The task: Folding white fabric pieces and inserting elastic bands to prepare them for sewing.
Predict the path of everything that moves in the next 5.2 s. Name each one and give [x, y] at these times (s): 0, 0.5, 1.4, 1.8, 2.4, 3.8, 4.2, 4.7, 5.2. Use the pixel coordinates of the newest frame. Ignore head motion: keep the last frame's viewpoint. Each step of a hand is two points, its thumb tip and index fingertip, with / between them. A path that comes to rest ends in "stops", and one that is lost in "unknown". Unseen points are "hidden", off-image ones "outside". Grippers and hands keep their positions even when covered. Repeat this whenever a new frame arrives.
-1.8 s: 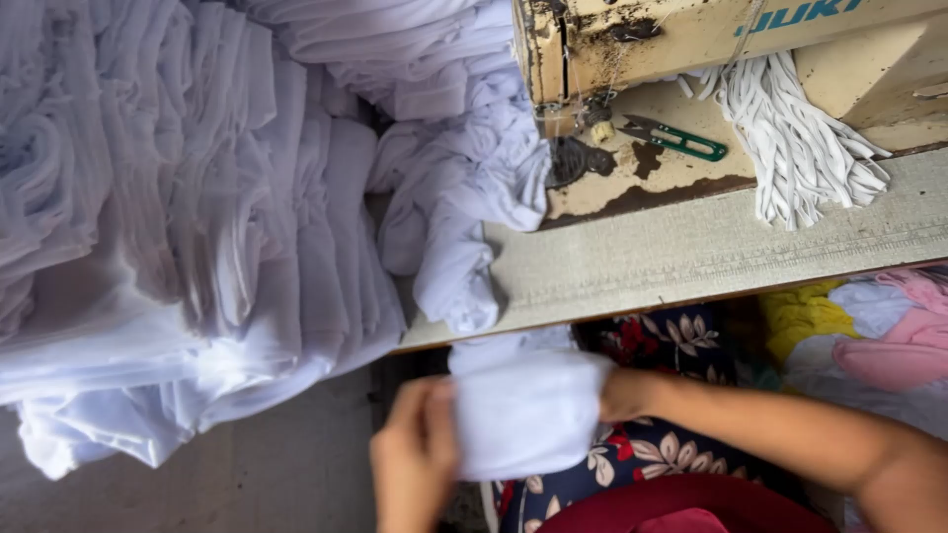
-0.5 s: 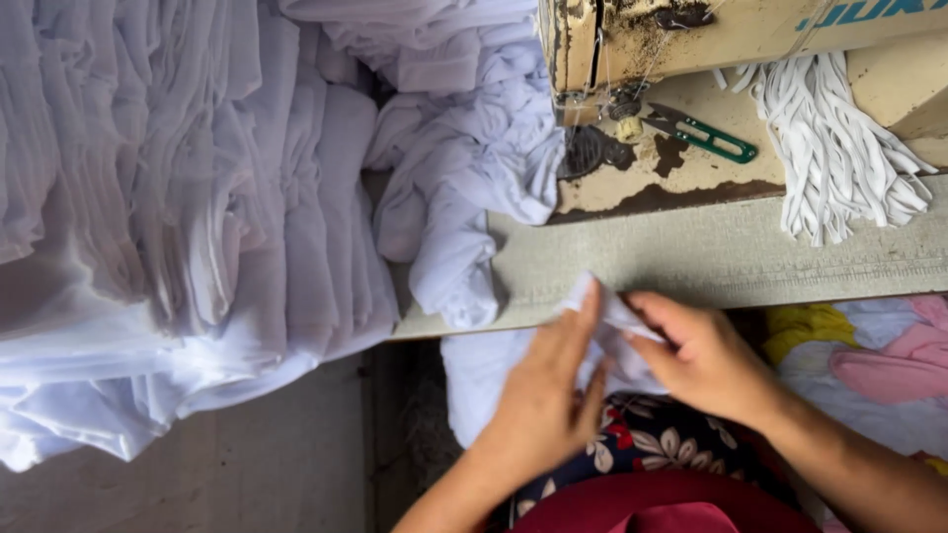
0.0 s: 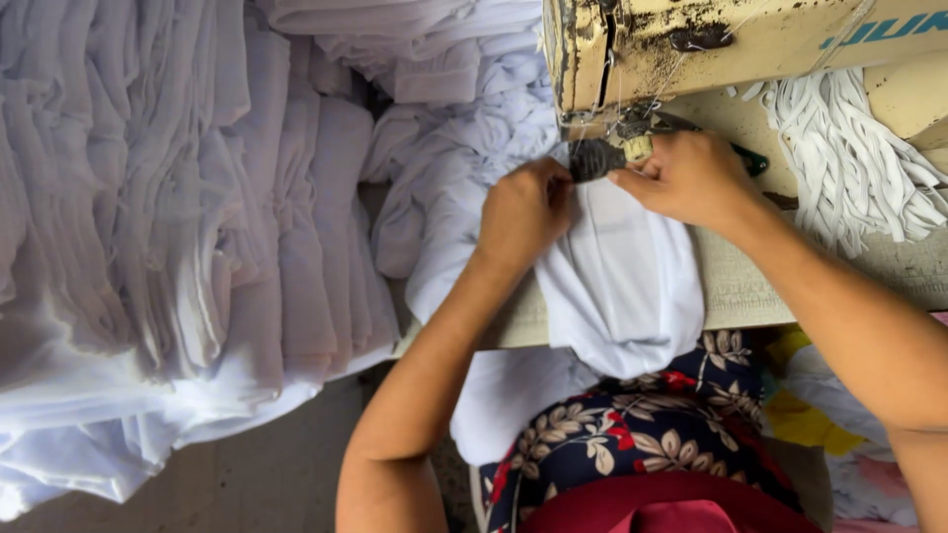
white fabric piece: [622, 274] [609, 267] [594, 262] stops
white elastic band: hidden hidden [613, 312] [666, 307] [489, 316] [585, 285] [594, 338] [588, 317] [592, 250]
left hand: [566, 186]/[566, 182] [550, 152]/[560, 140] [485, 365]/[507, 339] [559, 319]/[570, 268] [429, 333]/[420, 328] [410, 311]/[411, 305] [582, 314]/[594, 275] [584, 282]/[594, 252] [570, 193]/[579, 188]
right hand: [618, 186]/[657, 199] [801, 108]/[834, 90] [723, 287]/[708, 274] [657, 323]/[641, 311] [732, 283]/[724, 269] [752, 257]/[748, 248] [609, 332]/[590, 316] [591, 291]/[594, 284] [593, 196]/[588, 191]

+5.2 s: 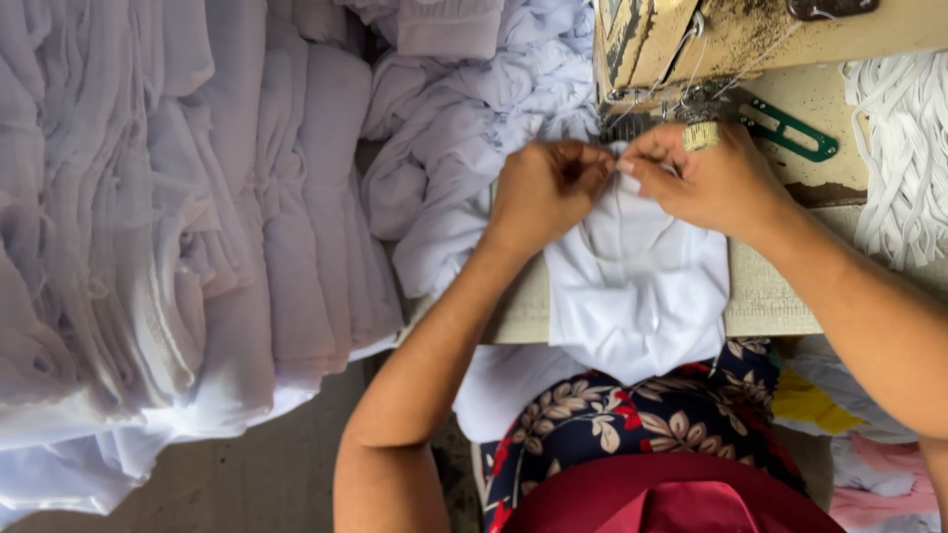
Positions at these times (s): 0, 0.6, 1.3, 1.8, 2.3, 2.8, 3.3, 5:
white fabric piece: [637, 274] [639, 262] [628, 255] [641, 266] [635, 275] [572, 278] [567, 276] [670, 353]
white elastic band: [622, 237] [620, 243] [614, 211] hidden hidden [594, 169] [600, 169] [598, 224]
green thread snips: [782, 129] [782, 129] [782, 129] [782, 129] [782, 129] [763, 106] [661, 129] [816, 124]
left hand: [604, 170]/[614, 164] [588, 188]/[614, 170] [578, 163]/[596, 143] [667, 193]/[629, 119] [651, 191]/[636, 132] [609, 187]/[616, 169] [604, 193]/[634, 167] [606, 294]/[611, 268]
right hand: [628, 173]/[623, 166] [645, 181]/[630, 171] [656, 146]/[621, 143] unknown

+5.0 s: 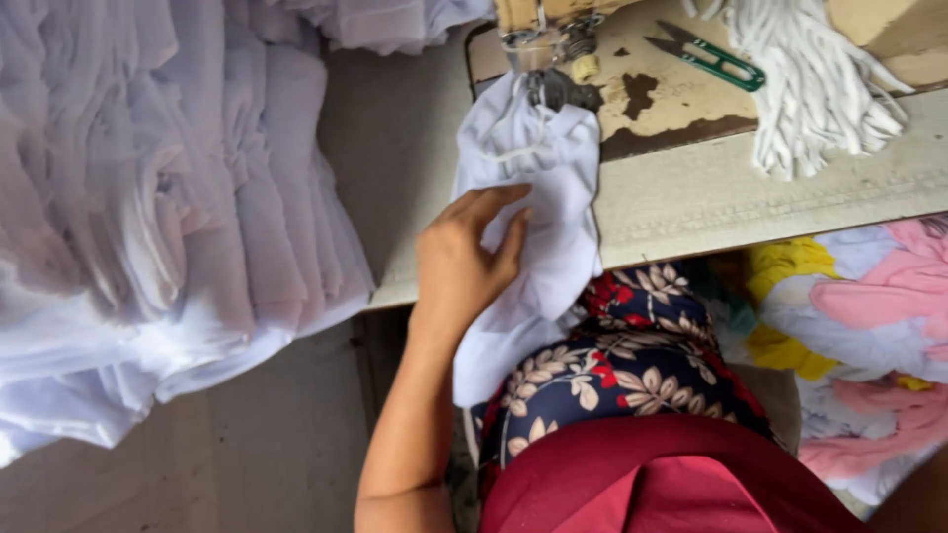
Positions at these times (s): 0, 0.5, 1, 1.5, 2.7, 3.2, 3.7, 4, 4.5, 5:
white fabric piece: [536, 200] [517, 203] [448, 202] [469, 216] [470, 145] [456, 181] [471, 220] [461, 206] [473, 214] [463, 186]
left hand: [532, 216]/[532, 191] [564, 267]/[552, 235] [504, 165]/[508, 149] [558, 306]/[581, 264] [460, 139]/[472, 123] [549, 198]/[563, 160] [522, 183]/[525, 141] [554, 276]/[554, 252] [565, 291]/[554, 289] [528, 198]/[544, 171]
right hand: [816, 283]/[819, 261] [569, 175]/[563, 146] [541, 271]/[546, 266] [584, 267]/[570, 225] [540, 153]/[520, 144] [546, 288]/[549, 272] [566, 259]/[567, 275] [584, 237]/[578, 246] [581, 273]/[567, 264] [571, 239]/[551, 236]

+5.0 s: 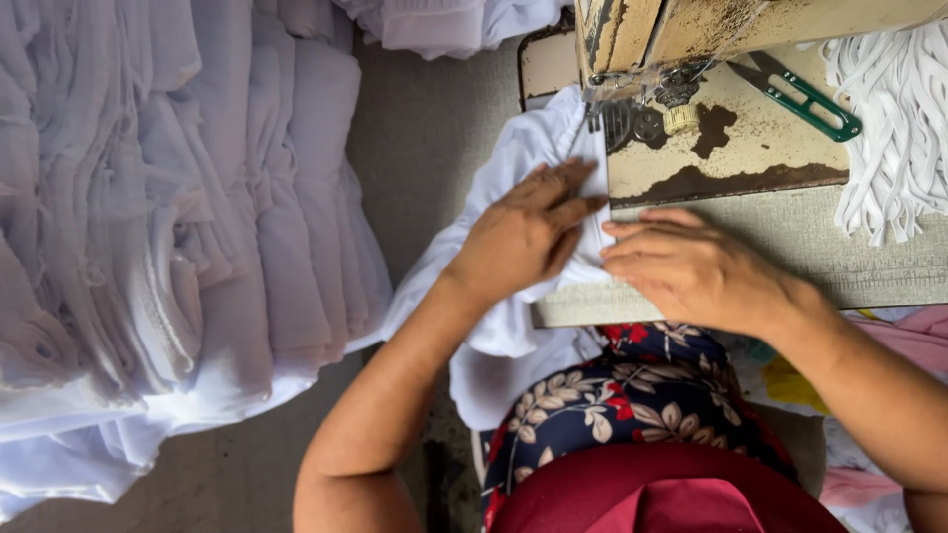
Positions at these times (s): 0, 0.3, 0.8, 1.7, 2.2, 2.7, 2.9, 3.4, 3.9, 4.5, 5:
white fabric piece: [511, 207] [519, 194] [515, 174] [520, 237] [508, 187] [519, 224] [519, 223] [510, 212] [506, 159] [519, 209] [501, 154]
left hand: [585, 229]/[608, 202] [544, 161]/[562, 143] [610, 255]/[611, 213] [629, 312]/[604, 300] [586, 206]/[601, 183] [605, 344]/[579, 332] [637, 332]/[595, 339] [598, 234]/[607, 211] [548, 201]/[569, 199] [591, 261]/[612, 240] [574, 180]/[594, 165]
right hand: [627, 277]/[604, 272] [617, 189]/[590, 193] [586, 303]/[585, 277] [630, 326]/[620, 324] [617, 254]/[598, 250] [623, 268]/[597, 249] [618, 355]/[608, 334] [619, 323]/[604, 313] [598, 208]/[587, 207] [623, 337]/[606, 325] [612, 239]/[593, 238]

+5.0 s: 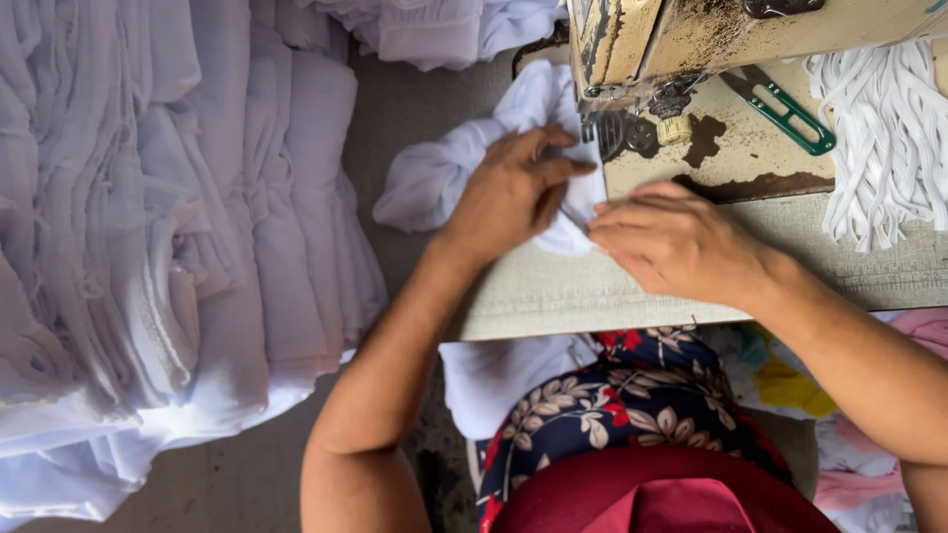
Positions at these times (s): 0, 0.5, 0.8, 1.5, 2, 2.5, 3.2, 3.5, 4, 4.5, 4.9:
white fabric piece: [496, 163] [468, 128] stops
white fabric piece: hidden [508, 387] [526, 352] [535, 352] [540, 439] [476, 418] [561, 424] [519, 432] [641, 323] [624, 254] [630, 254]
left hand: [569, 188]/[589, 174] [533, 275]/[548, 264] [549, 357]/[548, 355] [484, 324]/[492, 318] outside [298, 491]/[306, 456] [452, 472]/[473, 416] [575, 460]/[569, 382] [600, 264]/[578, 279] [570, 135]/[565, 125] [566, 145]/[557, 113]
right hand: [607, 246]/[588, 245] [600, 383]/[579, 353] [585, 345]/[589, 323] [564, 321]/[565, 301] [550, 419]/[548, 426] [651, 370]/[625, 348] [636, 447]/[613, 420] [654, 475]/[636, 395] [655, 241]/[664, 252] [625, 108]/[657, 95] [864, 125]/[884, 108]

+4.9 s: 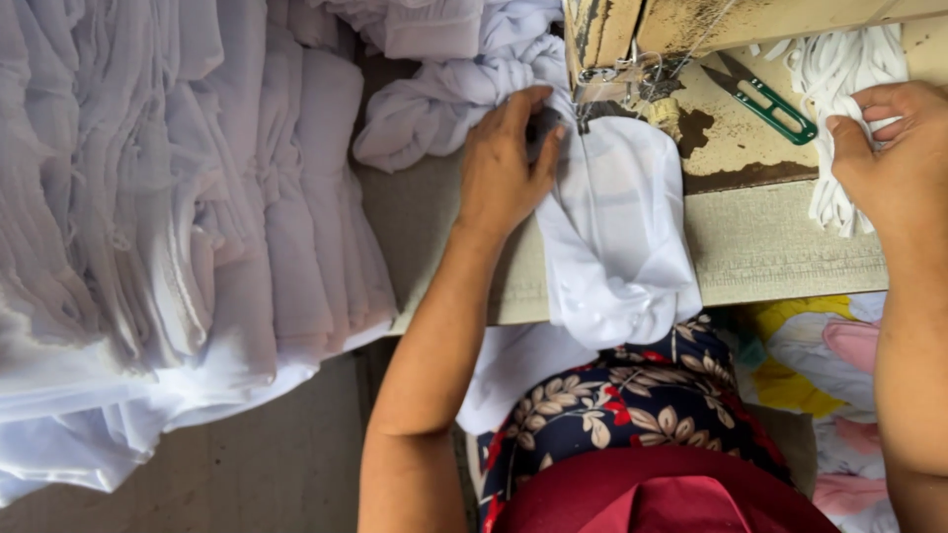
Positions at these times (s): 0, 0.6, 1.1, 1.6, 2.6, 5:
white elastic band: hidden hidden [592, 227] [610, 244] [602, 224] hidden
left hand: [557, 130]/[547, 100] [662, 291]/[668, 212] [453, 261]/[445, 258] [477, 211]/[485, 206] [582, 169]/[588, 161] [630, 163]/[604, 106]
right hand: [837, 116]/[854, 99] [671, 255]/[654, 250] [757, 210]/[757, 190] [770, 180]/[764, 175] [601, 163]/[601, 157] unknown

